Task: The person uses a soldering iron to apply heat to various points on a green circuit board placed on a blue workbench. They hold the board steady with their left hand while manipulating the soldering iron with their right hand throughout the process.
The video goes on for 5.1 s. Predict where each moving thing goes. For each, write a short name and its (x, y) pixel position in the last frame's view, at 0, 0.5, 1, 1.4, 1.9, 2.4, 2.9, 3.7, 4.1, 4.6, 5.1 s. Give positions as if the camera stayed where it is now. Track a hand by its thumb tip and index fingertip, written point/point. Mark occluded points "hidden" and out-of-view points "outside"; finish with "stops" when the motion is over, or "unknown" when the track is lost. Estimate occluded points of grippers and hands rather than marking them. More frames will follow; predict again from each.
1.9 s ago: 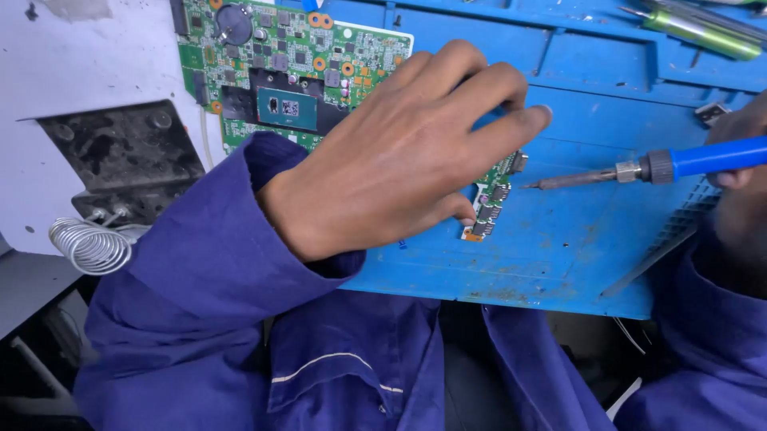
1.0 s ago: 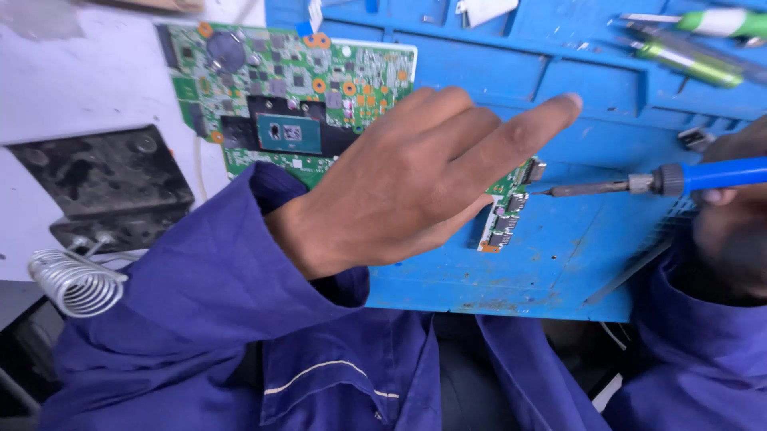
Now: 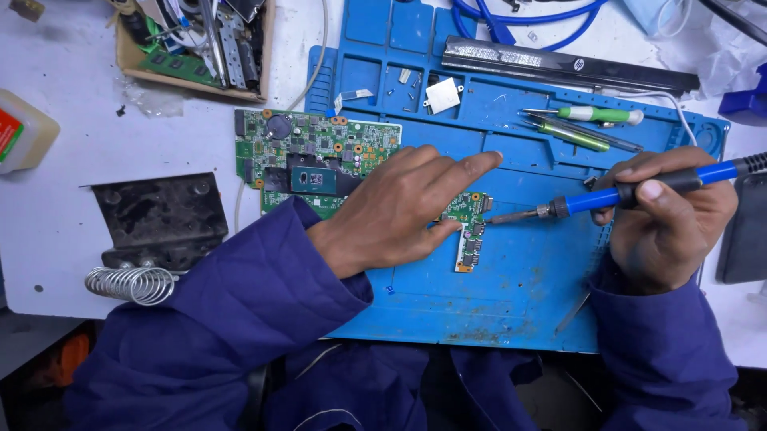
blue soldering iron: (614, 196) (597, 190) (596, 184) (589, 171) (592, 173) (600, 175) (609, 184) (622, 204) (621, 197) (625, 206) (625, 198)
left hand: (459, 224)/(492, 159) (444, 189)/(485, 156) (444, 185)/(483, 154) (440, 188)/(481, 151) (440, 182)/(482, 150) (443, 179)/(483, 148) (441, 177)/(482, 148) (454, 178)/(483, 147) stops
right hand: (643, 182)/(628, 177) (621, 173)/(613, 172) (619, 166)/(609, 166) (612, 154)/(604, 150) (612, 155)/(605, 153) (621, 155)/(610, 156) (637, 173)/(620, 167) (654, 200)/(630, 186) (651, 192)/(630, 180) (657, 202)/(635, 186) (652, 195)/(629, 182)

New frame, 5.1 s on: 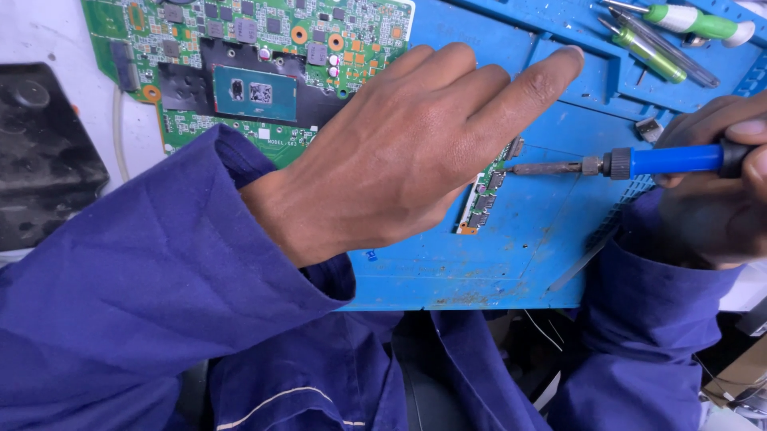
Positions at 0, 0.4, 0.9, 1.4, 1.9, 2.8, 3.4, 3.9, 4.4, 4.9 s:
blue soldering iron: (709, 158) (714, 156) (713, 137) (698, 120) (703, 124) (704, 133) (711, 155) (711, 144) (681, 137) (630, 114)
green circuit board: (328, 108) (331, 108) (330, 109) (331, 109) (334, 107) (337, 108) (337, 106) (335, 105) (326, 110) (352, 120)
left hand: (492, 108)/(564, 66) (478, 107)/(567, 64) (475, 106)/(565, 66) (478, 109)/(567, 65) (475, 107)/(569, 64) (484, 104)/(572, 62) (478, 99)/(572, 60) (484, 100)/(574, 64) (456, 137)/(557, 56) (462, 173)/(522, 56)
right hand: (755, 159)/(723, 136) (760, 158)/(725, 134) (749, 131)/(714, 115) (741, 100)/(709, 97) (749, 105)/(717, 100) (719, 109)/(693, 100) (688, 121)/(670, 112) (668, 111)/(654, 103) (679, 102)/(665, 94) (660, 90)/(646, 76)

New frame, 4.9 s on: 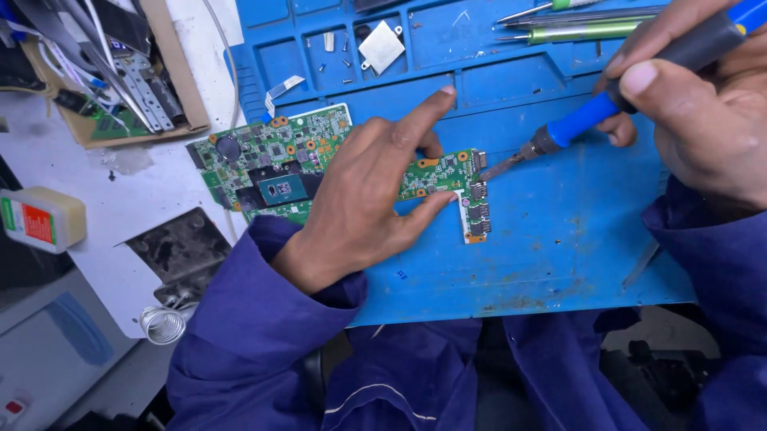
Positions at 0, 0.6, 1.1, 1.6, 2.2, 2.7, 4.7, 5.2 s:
blue soldering iron: (611, 102) (608, 105) (610, 106) (609, 112) (624, 114) (614, 117) hidden hidden
green circuit board: (336, 182) (335, 183) (334, 183) (334, 184) (334, 185) (335, 185) (295, 207) (294, 209)
left hand: (456, 193)/(442, 104) (457, 192)/(442, 104) (458, 191)/(444, 103) (459, 191)/(443, 107) (462, 190)/(441, 111) (462, 188)/(444, 113) (444, 179)/(450, 164) (440, 178)/(443, 168)
right hand: (629, 73)/(623, 59) (634, 80)/(618, 69) (570, 123)/(594, 63) (574, 130)/(580, 104) (629, 87)/(603, 97) (614, 92)/(593, 94) unknown

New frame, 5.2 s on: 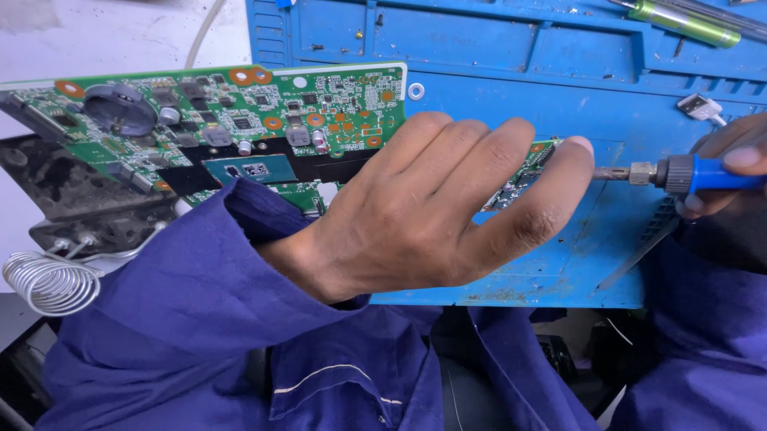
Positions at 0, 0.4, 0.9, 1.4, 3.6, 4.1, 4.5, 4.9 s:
blue soldering iron: hidden hidden (727, 151) (704, 118) outside outside outside (742, 170)
green circuit board: (328, 166) (328, 165) (340, 168) (349, 125) (443, 220) (435, 196) (423, 199) (423, 190)
left hand: (555, 164)/(576, 154) (553, 166)/(576, 154) (490, 165)/(572, 142) (494, 181)/(554, 112) unknown

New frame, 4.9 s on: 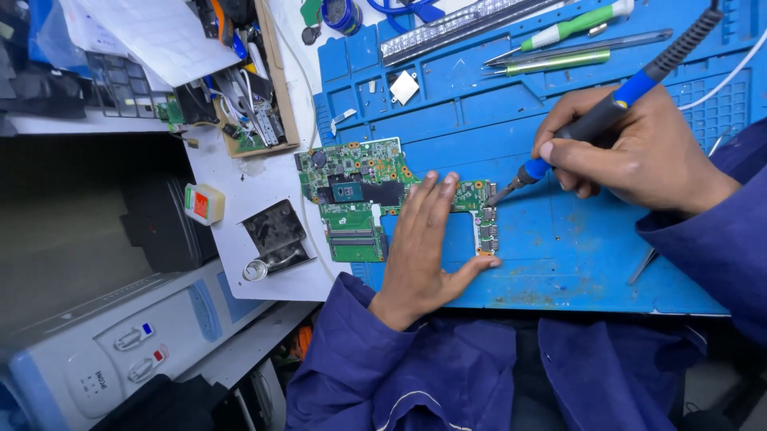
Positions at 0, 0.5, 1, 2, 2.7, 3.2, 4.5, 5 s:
blue soldering iron: (575, 138) (583, 132) (589, 134) (590, 150) (589, 183) (590, 210) (590, 193) (591, 195)
right hand: (538, 144)/(536, 153) (543, 135)/(541, 150) (552, 135)/(547, 143) (558, 158)/(552, 154) (553, 194)/(541, 192) (558, 230)/(534, 218) (551, 201)/(539, 202) (555, 205)/(539, 202)

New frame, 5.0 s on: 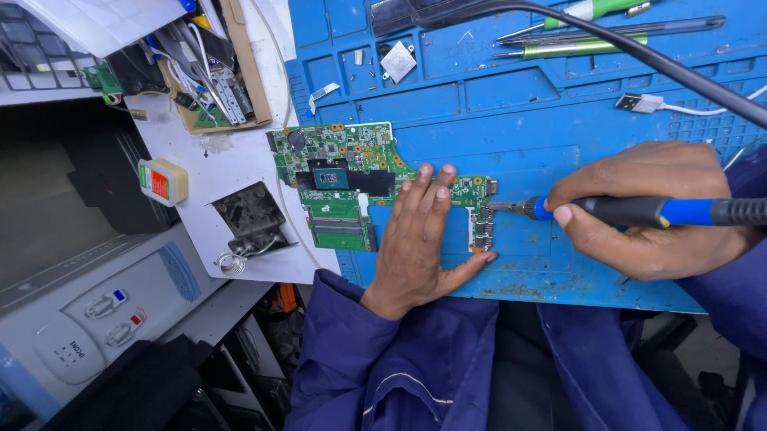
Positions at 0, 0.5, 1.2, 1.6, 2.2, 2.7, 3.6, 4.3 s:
blue soldering iron: (603, 211) (608, 201) (605, 185) (606, 172) (610, 161) (612, 163) (612, 163) (612, 171)
left hand: (494, 252)/(446, 194) (493, 252)/(445, 194) (494, 253)/(446, 194) (494, 252)/(446, 194) (493, 253)/(446, 194) (494, 254)/(453, 199) (491, 254)/(475, 227) (492, 255)/(466, 220)
right hand: (563, 220)/(543, 209) (573, 214)/(552, 190) (562, 193)/(551, 182) (562, 174)/(556, 176) (570, 162)/(561, 159) (572, 165)/(561, 160) (571, 163)/(559, 158) (569, 179)/(557, 167)

